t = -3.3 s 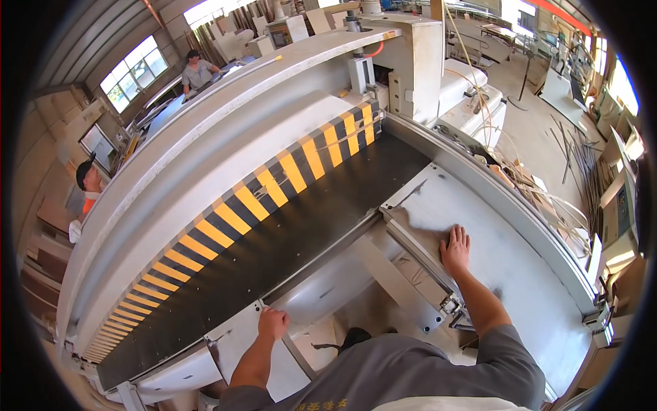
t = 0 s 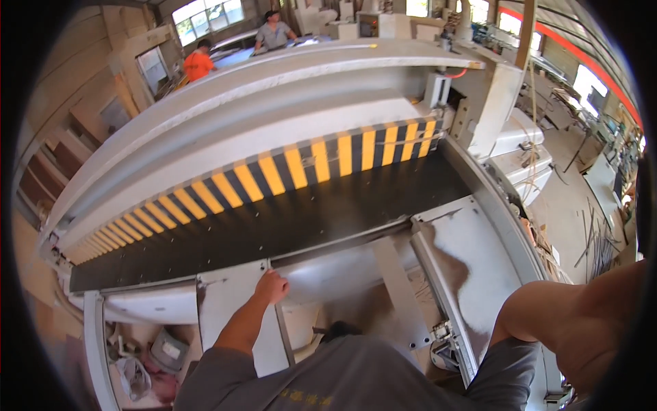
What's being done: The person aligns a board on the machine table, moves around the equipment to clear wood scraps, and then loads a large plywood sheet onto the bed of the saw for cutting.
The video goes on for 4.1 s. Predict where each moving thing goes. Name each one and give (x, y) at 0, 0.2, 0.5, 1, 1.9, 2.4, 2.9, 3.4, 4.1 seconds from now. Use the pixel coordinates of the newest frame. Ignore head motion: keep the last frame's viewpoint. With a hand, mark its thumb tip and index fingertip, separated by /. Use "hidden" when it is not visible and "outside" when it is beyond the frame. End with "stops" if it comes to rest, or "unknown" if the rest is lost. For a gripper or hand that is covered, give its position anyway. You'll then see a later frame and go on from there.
thin dark offcut strip: hidden hidden hidden hidden hidden hidden hidden (276, 200) (354, 318)
left hand: (286, 285)/(282, 287) (289, 284)/(284, 288) (288, 287)/(284, 291) (286, 289)/(281, 292) (286, 289)/(281, 292) (286, 291)/(285, 289) (321, 235)/(321, 219) (349, 191)/(337, 178) (319, 325)/(320, 319)

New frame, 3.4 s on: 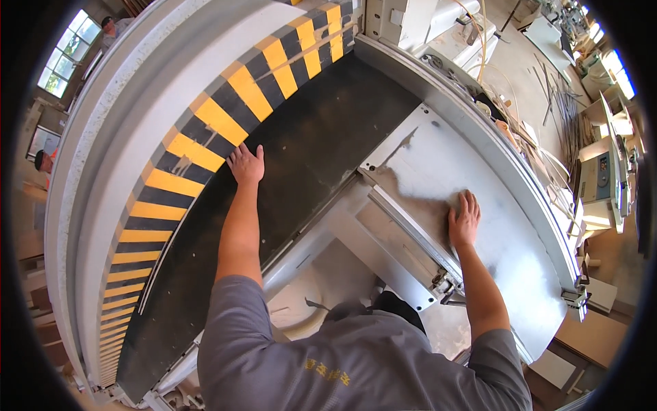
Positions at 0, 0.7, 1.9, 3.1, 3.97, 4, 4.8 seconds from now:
thin dark offcut strip: (190, 214) (345, 312) hidden hidden hidden hidden hidden
black plywood sheet with TRX print: hidden (189, 241) (189, 241) (189, 241) (189, 241) (189, 241) (166, 313)
left hand: (262, 146)/(241, 138) (315, 336)/(312, 332) (343, 320)/(342, 301) (230, 265)/(206, 253) (232, 258)/(210, 245) (231, 256)/(208, 243) (187, 318)/(176, 326)
right hand: (455, 209)/(464, 194) (439, 237)/(438, 222) (554, 209)/(569, 202) (469, 209)/(484, 200) (471, 213)/(485, 204) (471, 213)/(485, 203) (483, 208)/(495, 199)

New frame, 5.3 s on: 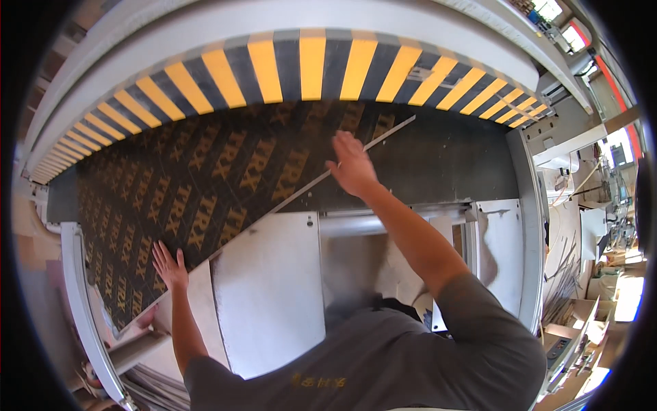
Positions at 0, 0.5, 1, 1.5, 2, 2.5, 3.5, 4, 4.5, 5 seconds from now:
black plywood sheet with TRX print: (205, 180) (239, 186) (250, 186) (230, 177) (236, 174) (245, 168) (258, 159) (256, 153) (257, 140) (262, 131)
left hand: (178, 250)/(158, 242) (188, 273)/(164, 270) (213, 287)/(189, 265) (238, 292)/(225, 261) (233, 285)/(221, 255) unknown
right hand: (339, 165)/(343, 141) (346, 195)/(359, 170) (374, 215)/(396, 195) (388, 222)/(413, 210) (386, 233)/(411, 223) (377, 311)/(404, 309) (377, 344)/(402, 344) unknown

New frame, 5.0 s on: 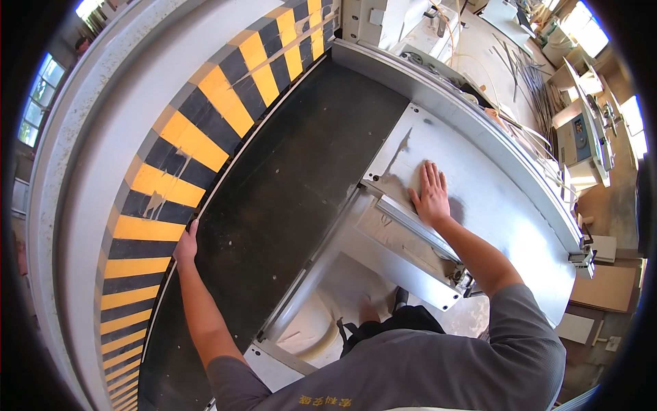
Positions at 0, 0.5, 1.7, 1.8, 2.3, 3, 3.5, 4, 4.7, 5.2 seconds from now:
black plywood sheet with TRX print: (207, 195) (183, 209) (183, 209) (183, 209) (183, 209) hidden hidden hidden hidden hidden
left hand: (194, 217)/(177, 218) (280, 257)/(267, 237) (289, 337)/(287, 340) (289, 337)/(287, 340) (287, 337)/(286, 341) (286, 341)/(285, 345) stops
right hand: (411, 186)/(425, 163) (418, 184)/(435, 164) (472, 190)/(480, 177) (472, 190)/(480, 178) (472, 191)/(481, 179) (475, 196)/(484, 182) (476, 199)/(485, 185) (478, 199)/(487, 185) stops

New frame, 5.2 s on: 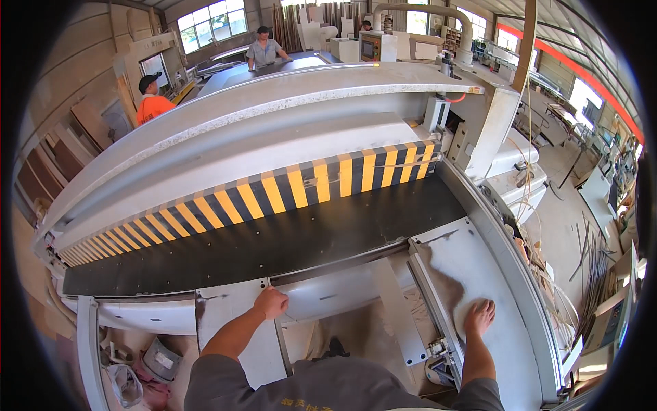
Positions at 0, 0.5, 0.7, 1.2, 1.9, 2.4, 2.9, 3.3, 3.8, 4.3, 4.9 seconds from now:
left hand: (287, 302)/(284, 305) (286, 302)/(285, 304) (286, 302)/(284, 304) (285, 303)/(283, 304) (285, 302)/(284, 303) (286, 302)/(284, 303) (286, 302)/(284, 303) (285, 301)/(283, 303) (286, 301)/(284, 303) (300, 263)/(300, 249) (332, 232)/(334, 223)

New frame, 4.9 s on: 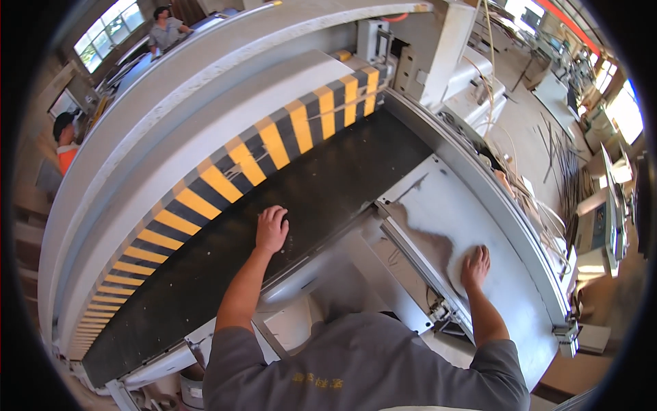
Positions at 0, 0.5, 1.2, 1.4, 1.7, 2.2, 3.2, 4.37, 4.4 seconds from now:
wider black plywood strip: hidden hidden (344, 293) (344, 327) (369, 359) (583, 262) hidden hidden hidden
left hand: (286, 221)/(285, 210) (293, 188)/(292, 173) (329, 302)/(317, 282) (334, 336)/(327, 325) (348, 394)/(365, 382) unknown
right hand: (470, 257)/(481, 247) (470, 259)/(481, 249) (474, 254)/(486, 243) (472, 261)/(474, 254) (483, 309)/(483, 300) (509, 359)/(501, 363) (484, 331)/(499, 317) (482, 340)/(495, 324) (481, 345)/(494, 330)

